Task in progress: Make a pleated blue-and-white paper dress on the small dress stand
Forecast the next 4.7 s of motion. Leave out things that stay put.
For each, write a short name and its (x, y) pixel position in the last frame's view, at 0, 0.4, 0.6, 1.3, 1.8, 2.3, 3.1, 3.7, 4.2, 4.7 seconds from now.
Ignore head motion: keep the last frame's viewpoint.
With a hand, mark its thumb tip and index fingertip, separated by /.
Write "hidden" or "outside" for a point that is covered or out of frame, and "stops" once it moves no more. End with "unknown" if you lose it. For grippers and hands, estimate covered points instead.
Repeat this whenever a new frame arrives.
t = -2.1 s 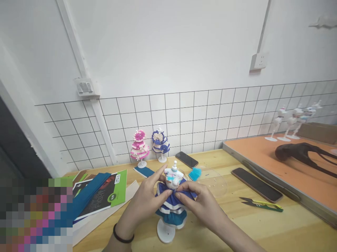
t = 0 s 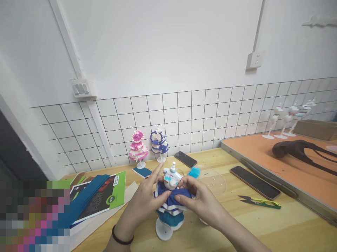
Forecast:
right hand: (176, 194)/(179, 189) (177, 194)/(178, 198) (178, 194)/(179, 198) (176, 198)/(174, 202) (175, 193)/(177, 197) (176, 192)/(180, 196) (179, 200)/(171, 197) (174, 205)/(170, 209) (178, 187)/(176, 187) (174, 191)/(178, 196)

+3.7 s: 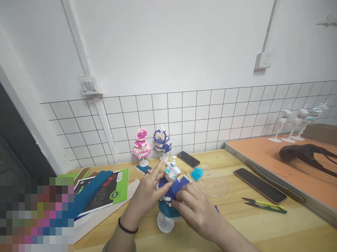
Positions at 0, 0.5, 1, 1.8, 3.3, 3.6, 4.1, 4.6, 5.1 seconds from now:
left hand: (170, 183)/(166, 156) (170, 182)/(165, 157) (172, 186)/(165, 157) (171, 185)/(169, 160) (172, 192)/(171, 164) (172, 192)/(172, 164) (175, 189)/(172, 165) (172, 190)/(170, 163) (172, 190)/(170, 163)
right hand: (178, 203)/(174, 207) (182, 185)/(180, 186) (178, 189)/(182, 195) (180, 187)/(183, 194) (180, 191)/(182, 195) (181, 190)/(183, 195) (181, 192)/(180, 193) stops

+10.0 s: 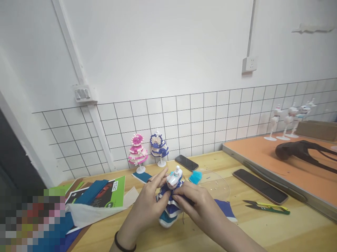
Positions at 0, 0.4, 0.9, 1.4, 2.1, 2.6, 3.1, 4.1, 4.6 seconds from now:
left hand: (168, 190)/(169, 168) (170, 192)/(170, 169) (170, 192)/(171, 168) (173, 193)/(172, 169) (168, 187)/(163, 162) (166, 186)/(161, 162) (168, 187)/(163, 162) (169, 189)/(165, 163) (169, 190)/(159, 161)
right hand: (177, 197)/(173, 201) (177, 195)/(174, 199) (178, 193)/(176, 196) (178, 192)/(176, 194) (176, 200)/(173, 204) (179, 202)/(173, 199) (175, 202)/(171, 205) (175, 194)/(176, 196) (176, 195)/(178, 199)

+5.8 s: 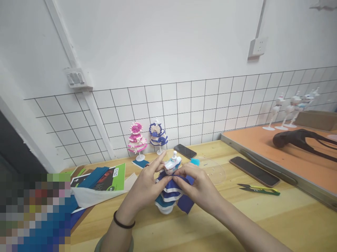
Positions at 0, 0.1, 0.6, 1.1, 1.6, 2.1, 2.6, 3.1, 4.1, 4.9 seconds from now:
left hand: (170, 176)/(167, 151) (169, 176)/(167, 151) (167, 176)/(168, 151) (167, 176)/(166, 151) (167, 175)/(164, 150) (167, 177)/(165, 150) (167, 177)/(165, 151) (168, 177)/(167, 151) (169, 173)/(161, 145) (165, 175)/(158, 145)
right hand: (175, 177)/(175, 180) (175, 177)/(174, 180) (175, 179)/(172, 183) (176, 181)/(173, 185) (174, 178)/(174, 180) (176, 182)/(175, 187) (176, 182)/(172, 185) (176, 177)/(174, 180) (177, 173)/(174, 167) (177, 172)/(172, 168)

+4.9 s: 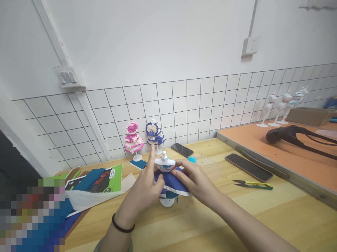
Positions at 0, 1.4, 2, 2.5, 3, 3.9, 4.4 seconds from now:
small dress stand with blue-and-white paper dress: (167, 182) (160, 186) (160, 194) (158, 193) (157, 193) (168, 194) (178, 197)
yellow-and-black thread snips: (253, 185) (253, 185) (251, 185) (250, 186) (258, 200) (213, 227) (217, 208)
left hand: (161, 175)/(153, 144) (162, 169)/(148, 144) (160, 175)/(154, 159) (159, 170)/(148, 154) (157, 169)/(147, 151) (166, 171)/(153, 148) (175, 175)/(166, 152)
right hand: (173, 171)/(168, 167) (165, 161)/(161, 156) (197, 159)/(193, 162) (261, 194)/(243, 183) (253, 198)/(251, 203) (197, 201)/(195, 214) (191, 193)/(187, 204)

